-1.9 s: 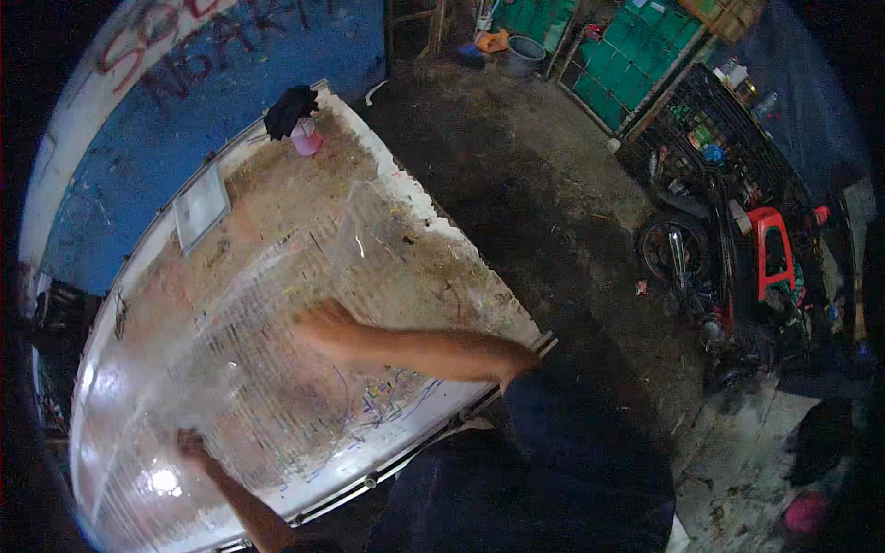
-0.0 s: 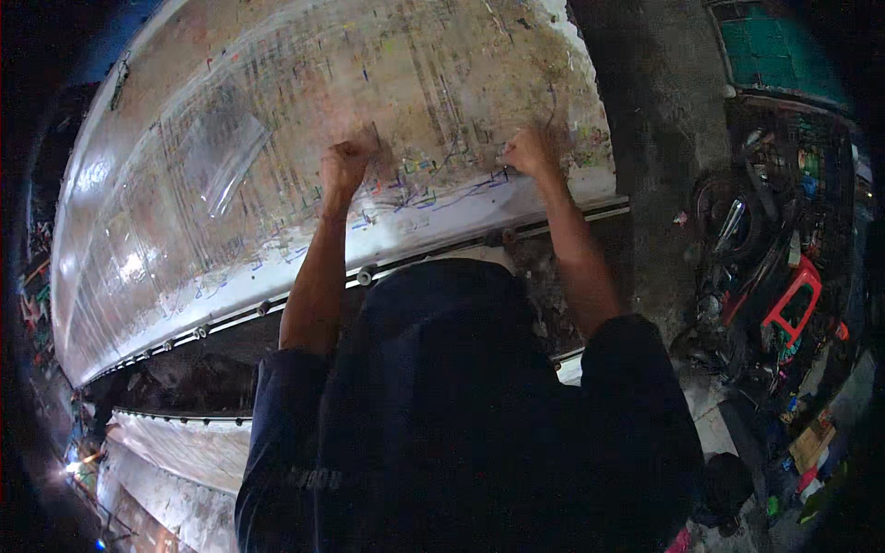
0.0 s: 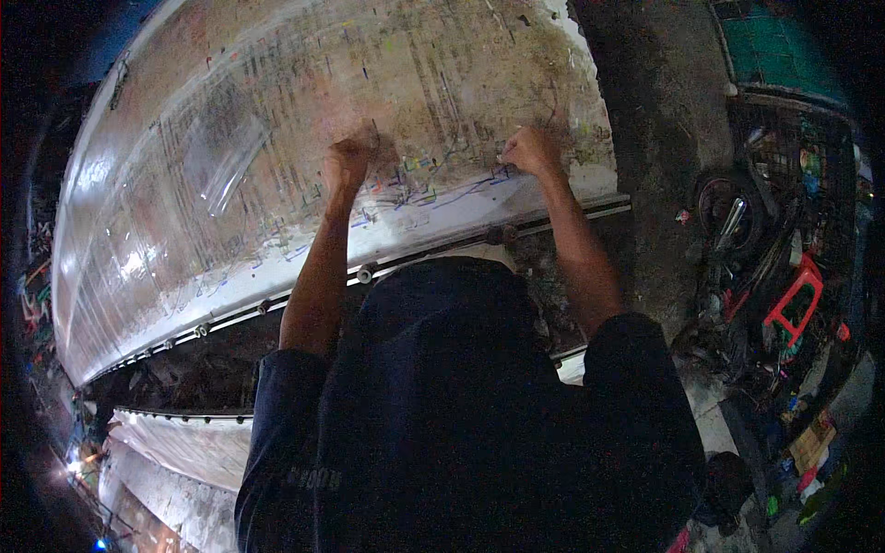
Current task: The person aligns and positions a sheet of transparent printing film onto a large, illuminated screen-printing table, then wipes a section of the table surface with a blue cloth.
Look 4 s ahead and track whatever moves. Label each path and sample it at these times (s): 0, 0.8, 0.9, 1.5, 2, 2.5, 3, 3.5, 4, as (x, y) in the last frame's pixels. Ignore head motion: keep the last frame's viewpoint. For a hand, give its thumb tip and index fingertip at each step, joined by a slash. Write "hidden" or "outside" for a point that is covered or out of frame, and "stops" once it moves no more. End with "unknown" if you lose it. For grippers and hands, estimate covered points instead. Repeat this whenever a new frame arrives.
clear printing film sheet: (431, 94) (432, 100) (435, 99) (443, 103) (443, 109) (432, 105) (423, 78) (431, 82) (352, 99)
left hand: (378, 140)/(366, 146) (378, 146)/(366, 154) (379, 148)/(364, 155) (385, 145)/(373, 154) (385, 148)/(370, 159) (378, 153)/(359, 153) (391, 155)/(361, 139) (388, 153)/(371, 119) (263, 157)/(242, 141)
right hand: (508, 158)/(515, 154) (506, 160)/(512, 152) (505, 160)/(512, 154) (510, 161)/(520, 160) (505, 162)/(517, 163) (488, 156)/(490, 133) (412, 37)/(410, 12) (424, 160)/(418, 129) (403, 124)/(410, 92)

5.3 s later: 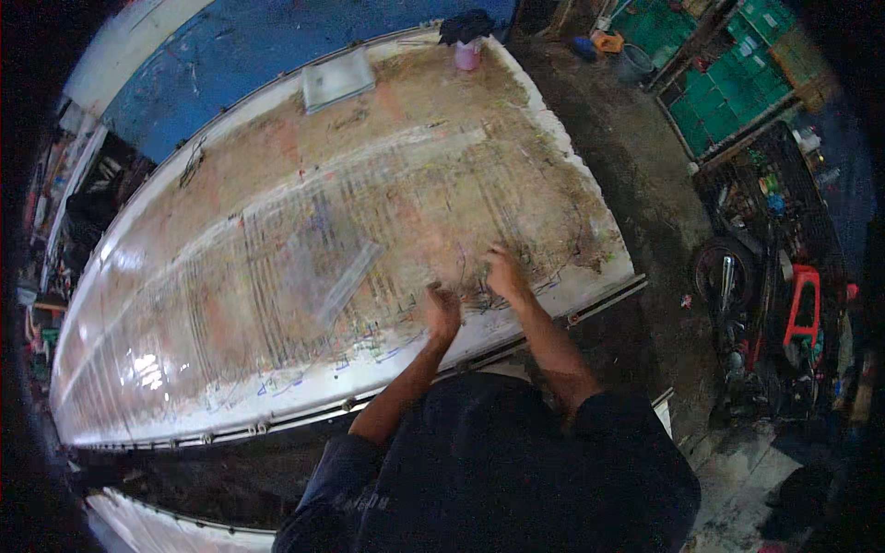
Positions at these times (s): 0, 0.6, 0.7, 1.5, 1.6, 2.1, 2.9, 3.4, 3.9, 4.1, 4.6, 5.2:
clear printing film sheet: (449, 235) (469, 234) (482, 219) (481, 204) (500, 200) (487, 194) (469, 245) (469, 245) hidden hidden hidden hidden
folded translucent printing film: (329, 265) (329, 265) (329, 265) (329, 265) (329, 265) (329, 265) (329, 265) (329, 265) (329, 265) (329, 265) (262, 291) (186, 493)
left hand: (455, 292)/(445, 286) (500, 274)/(493, 268) (503, 273)/(498, 268) (462, 244)/(459, 242) (471, 244)/(468, 238) (475, 238)/(472, 234) (444, 290)/(440, 292) (377, 458)/(383, 461) (406, 442)/(401, 450) (403, 449)/(403, 453) (345, 466)/(349, 464) (201, 524)/(199, 515)
right hand: (494, 271)/(486, 257) (483, 257)/(489, 256) (486, 254)/(490, 252) (496, 254)/(493, 252) (504, 254)/(500, 251) (510, 243)/(509, 247) (485, 245)/(488, 242) (457, 254)/(458, 222) (397, 281)/(386, 249) (364, 290)/(347, 273) (256, 271)/(256, 254) (151, 467)/(156, 469)

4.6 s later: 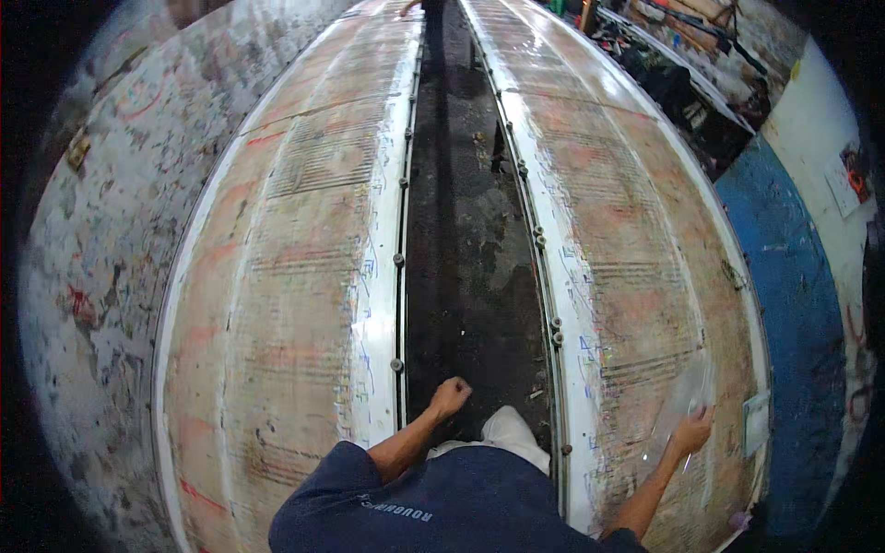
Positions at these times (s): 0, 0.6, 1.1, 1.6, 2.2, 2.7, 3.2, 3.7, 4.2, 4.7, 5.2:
folded translucent printing film: (683, 404) (489, 171) (462, 117) (468, 73) (448, 39) (459, 29) (458, 20) (463, 5) outside outside outside
left hand: (469, 390)/(465, 390) (449, 168)/(455, 169) (438, 97)/(440, 100) (463, 45)/(460, 50) (455, 28)/(452, 31) (463, 22)/(462, 25) (461, 11)/(459, 13) (465, 0)/(464, 2) outside outside outside
right hand: (699, 405)/(706, 403) (548, 156)/(543, 160) (496, 113)/(493, 114) (493, 77)/(497, 77) (458, 24)/(452, 29) (461, 15)/(461, 21) (461, 12)/(460, 15) outside/(470, 1) outside outside outside

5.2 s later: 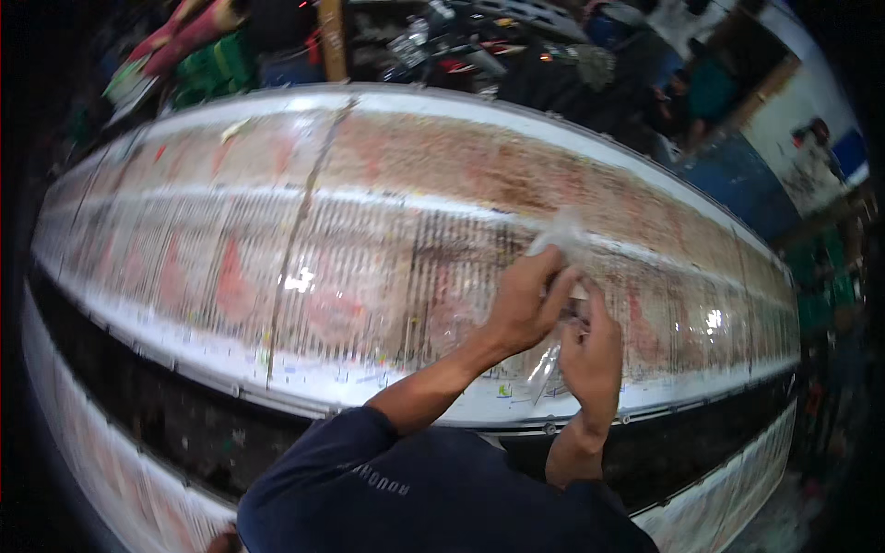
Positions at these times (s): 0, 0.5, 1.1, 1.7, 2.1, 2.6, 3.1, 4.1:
folded translucent printing film: (556, 297) (425, 238) (266, 252) (111, 270) (66, 323) (54, 363) (55, 337) hidden
left hand: (573, 274)/(564, 279) (439, 223)/(433, 238) (149, 207)/(156, 203) (54, 256)/(60, 264) (55, 308)/(61, 317) (45, 342)/(50, 345) (47, 348)/(53, 352) unknown
right hand: (580, 322)/(587, 282) (470, 262)/(483, 200) (518, 235)/(534, 179) (206, 173)/(203, 179) (60, 319)/(66, 307) (48, 351)/(54, 339) (50, 324)/(55, 324) unknown

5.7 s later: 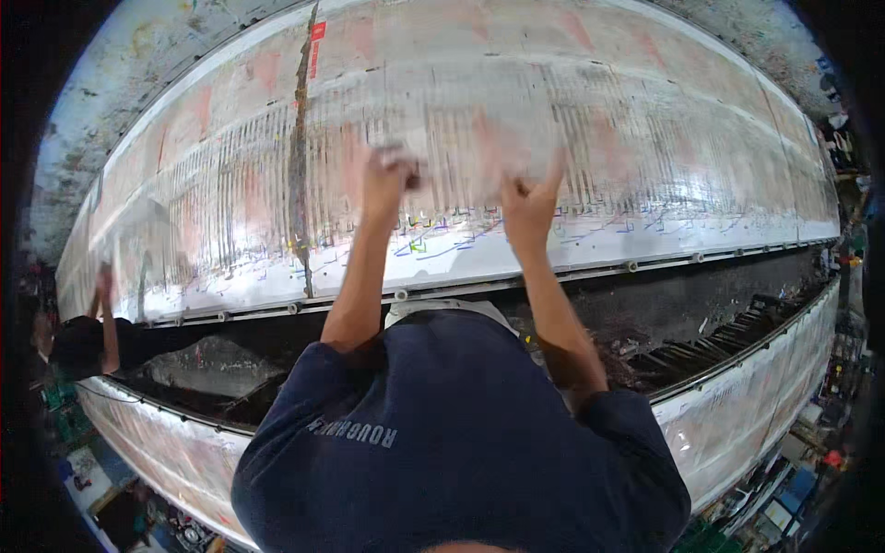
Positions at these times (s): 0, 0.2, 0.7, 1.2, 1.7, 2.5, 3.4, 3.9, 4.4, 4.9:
folded translucent printing film: (463, 152) (452, 196) (446, 163) (494, 168) (556, 153) (564, 167) (567, 172) (568, 173) (568, 170) (561, 198)
left hand: (398, 158)/(398, 146) (412, 229)/(410, 223) (414, 220)/(403, 222) (447, 177)/(442, 175) (510, 159)/(503, 159) (520, 184)/(513, 185) (521, 186)/(515, 188) (525, 189)/(519, 191) (523, 187)/(513, 184) (515, 223)/(512, 222)
right hand: (504, 164)/(557, 137) (513, 216)/(518, 215) (479, 212)/(488, 214) (536, 203)/(537, 206) (607, 184)/(605, 184) (612, 215)/(613, 214) (611, 215)/(612, 216) (608, 217)/(611, 217) (603, 211)/(606, 197) (597, 231)/(597, 234)

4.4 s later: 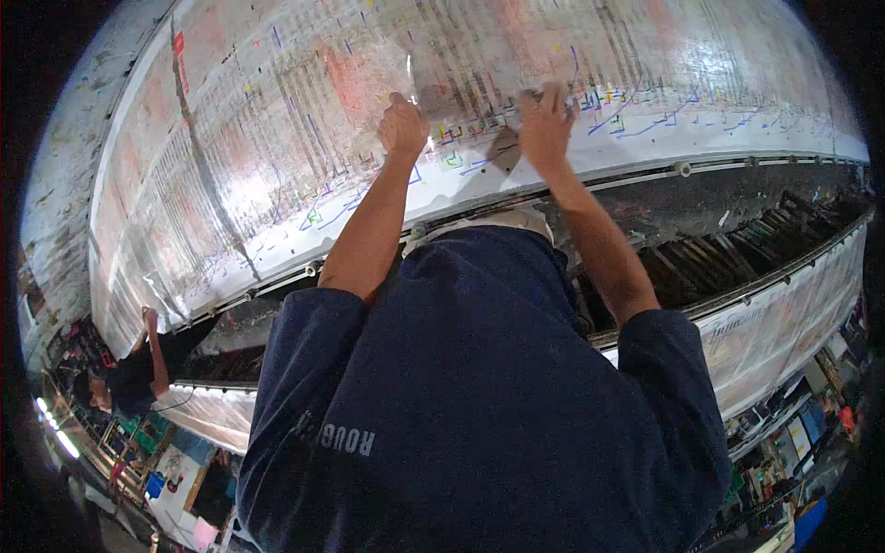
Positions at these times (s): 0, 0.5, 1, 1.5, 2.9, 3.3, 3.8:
folded translucent printing film: (467, 72) (459, 113) (590, 32) (590, 41) (589, 42) (579, 58) (676, 43)
left hand: (414, 110)/(402, 110) (412, 157)/(409, 156) (534, 50)/(529, 49) (538, 72)/(530, 75) (545, 75)/(538, 78) (533, 94)/(526, 99) (647, 61)/(637, 61)
right hand: (529, 114)/(531, 93) (514, 148)/(518, 149) (651, 61)/(650, 64) (653, 94)/(652, 90) (643, 87)/(645, 77) (631, 109)/(634, 99) (718, 72)/(714, 71)

